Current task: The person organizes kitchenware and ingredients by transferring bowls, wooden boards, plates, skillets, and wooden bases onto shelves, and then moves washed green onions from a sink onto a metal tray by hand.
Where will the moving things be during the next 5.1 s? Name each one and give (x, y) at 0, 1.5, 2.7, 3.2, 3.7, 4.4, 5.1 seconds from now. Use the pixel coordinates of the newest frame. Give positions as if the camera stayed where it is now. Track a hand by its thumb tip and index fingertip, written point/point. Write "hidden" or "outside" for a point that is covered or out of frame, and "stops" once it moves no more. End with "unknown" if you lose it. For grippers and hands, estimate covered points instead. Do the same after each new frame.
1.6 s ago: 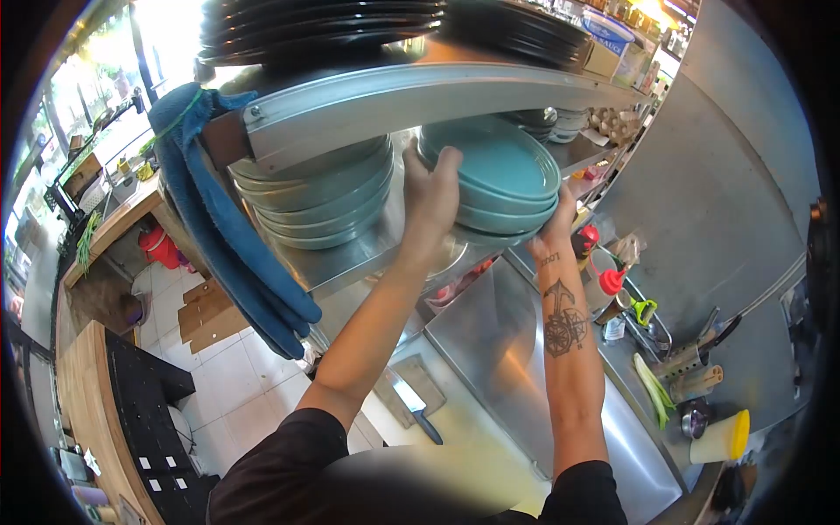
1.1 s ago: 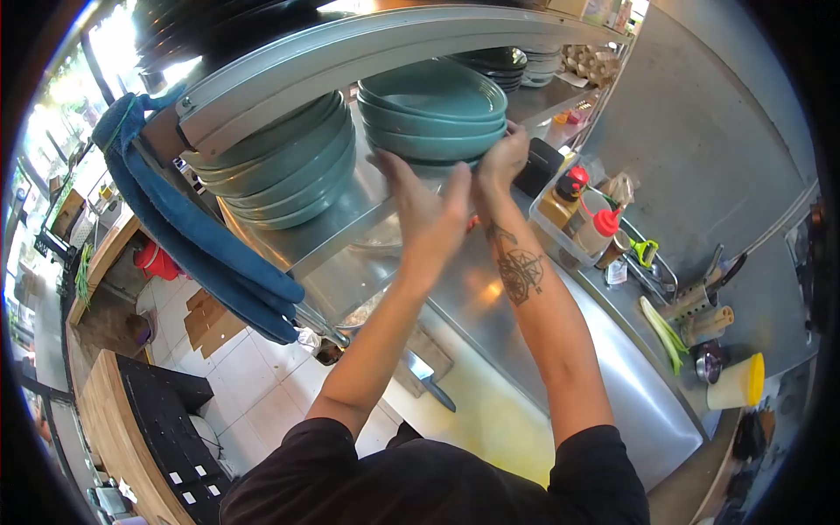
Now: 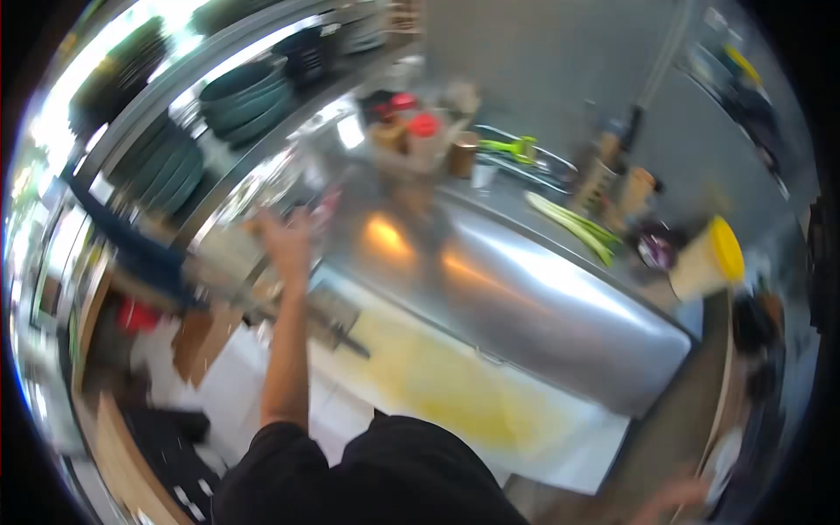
white ceramic bowl: (721, 466) (267, 297) (123, 322) (129, 226) (189, 134) (288, 67) (354, 48)
left hand: (302, 205)/(263, 199) (256, 347)/(262, 327) (120, 333)/(128, 336) (123, 235)/(127, 238) (176, 142)/(182, 139) (282, 73)/(290, 74) (351, 53)/(362, 56)
right hand: (684, 436)/(699, 434) (305, 354)/(294, 344) (146, 297)/(146, 286) (155, 223)/(161, 217) (196, 198)/(205, 197) (280, 98)/(290, 109) (354, 86)/(358, 102)

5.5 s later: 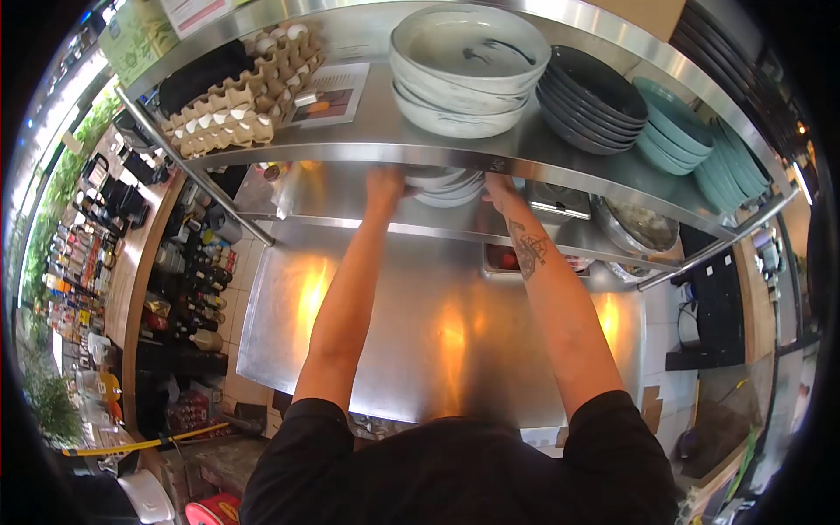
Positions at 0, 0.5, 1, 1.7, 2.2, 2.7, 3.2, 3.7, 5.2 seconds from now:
left hand: (403, 166)/(395, 167) (406, 162)/(403, 160) (401, 166)/(400, 157) (391, 152)/(384, 161) (400, 283)/(405, 283) (560, 407)/(545, 391) (587, 406)/(570, 387) (646, 402)/(641, 383) (659, 195)/(649, 198)
right hand: (483, 151)/(493, 152) (478, 158)/(489, 149) (488, 143)/(494, 139) (498, 195)/(491, 188) (523, 390)/(514, 390) (591, 456)/(584, 452) (626, 432)/(621, 436) (652, 449)/(651, 450) (681, 221)/(682, 220)

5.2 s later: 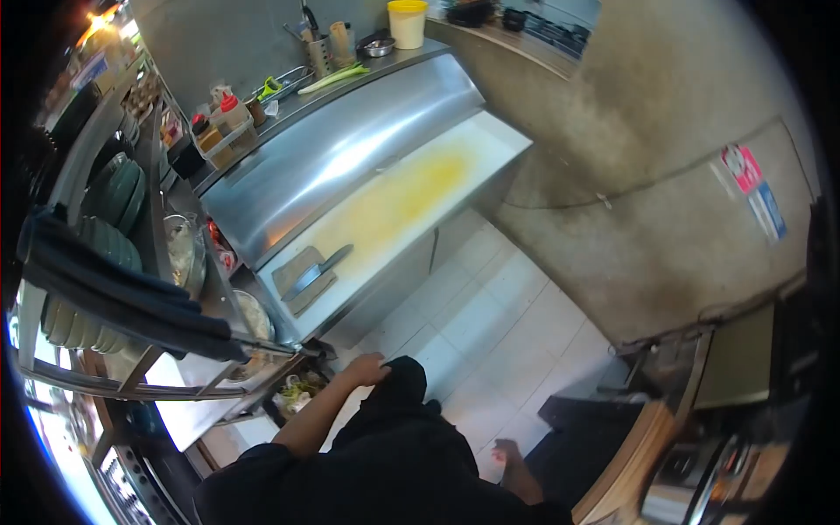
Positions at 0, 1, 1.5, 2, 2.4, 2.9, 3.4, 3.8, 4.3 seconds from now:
rectangular two-handled black grill pan: (471, 9) (471, 9) (466, 7) (469, 7) (474, 11) (471, 36) (430, 201) (352, 437) outside
round black skillet: hidden (476, 9) (474, 19) (476, 21) (481, 27) (484, 56) hidden hidden hidden
left hand: (390, 369)/(382, 359) (467, 97)/(469, 105) (454, 9)/(449, 25) (453, 3)/(458, 17) (458, 13)/(459, 26) (461, 40)/(458, 52) (449, 239)/(449, 259) (398, 478)/(401, 473) outside
right hand: (492, 444)/(494, 444) (532, 20)/(528, 21) outside/(476, 7) outside/(473, 6) (488, 4)/(478, 9) (490, 30)/(480, 33) (452, 163)/(425, 183) (345, 411)/(329, 419) outside

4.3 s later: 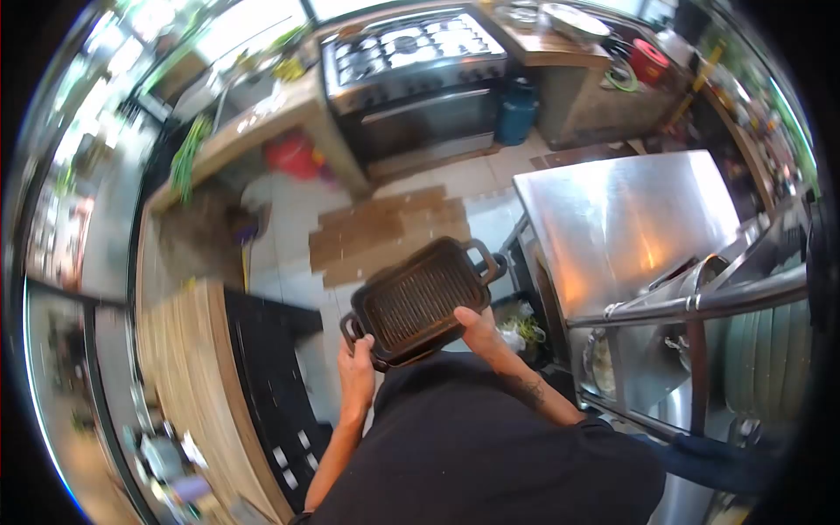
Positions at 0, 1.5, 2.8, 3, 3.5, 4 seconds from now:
rectangular two-handled black grill pan: (420, 298) (618, 150) (610, 107) (584, 125) (568, 160) (553, 191)
left hand: (369, 338)/(373, 337) (608, 160)/(606, 161) (583, 111)/(585, 117) (568, 113)/(568, 116) (557, 157)/(552, 157) (534, 195)/(533, 196)
right hand: (458, 311)/(448, 285) (609, 199)/(606, 216) (621, 131)/(620, 135) (627, 139)/(632, 142) (635, 152)/(648, 158) (635, 154)/(648, 160)

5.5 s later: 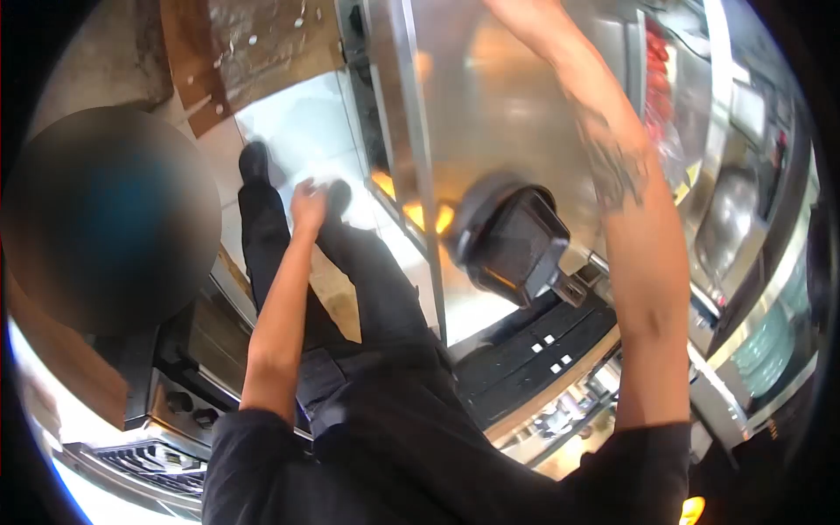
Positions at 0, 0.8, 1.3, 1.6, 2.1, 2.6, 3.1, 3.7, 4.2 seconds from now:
square black grill skillet: (520, 245) (545, 303) (200, 164) (304, 121) (374, 117) (390, 133) hidden hidden hidden
round black skillet: (480, 214) (480, 214) (480, 214) (480, 214) (480, 214) (480, 214) (480, 214) (482, 240) (231, 49)
left hand: (322, 185)/(310, 181) (568, 430)/(553, 396) (230, 230)/(234, 242) (286, 168)/(285, 167) (354, 137)/(355, 135) (400, 123)/(400, 121) (337, 111)/(319, 105) (429, 250)/(419, 229) (199, 94)/(197, 89)
right hand: outside (532, 404)/(535, 392) (372, 58)/(395, 13) outside outside outside (404, 1)/outside (548, 222)/(539, 218) outside

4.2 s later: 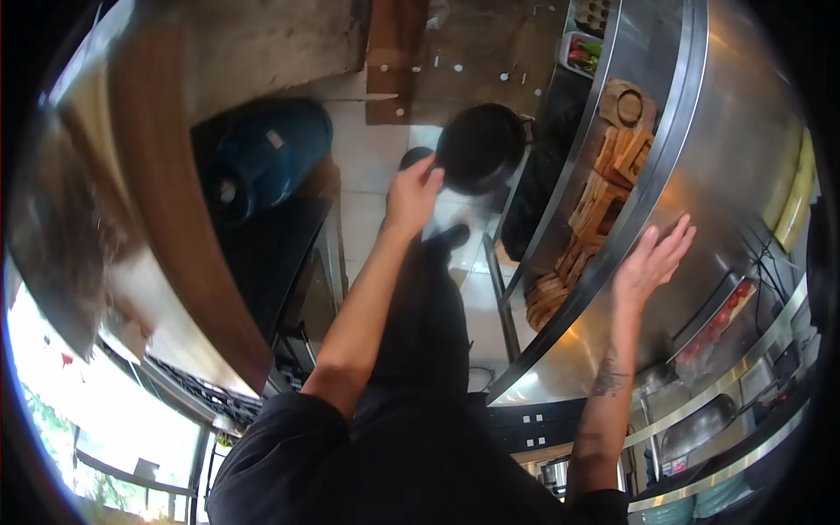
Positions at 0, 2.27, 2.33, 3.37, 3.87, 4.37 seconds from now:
left hand: (438, 173)/(433, 157) (533, 378)/(528, 373) (548, 382)/(545, 376) (680, 386)/(677, 380) (730, 383)/(727, 378) (751, 373)/(748, 368)
right hand: (652, 227)/(685, 218) (508, 417)/(505, 414) (495, 415)/(492, 414) (705, 413)/(707, 407) (770, 394)/(773, 388) (786, 366)/(789, 358)

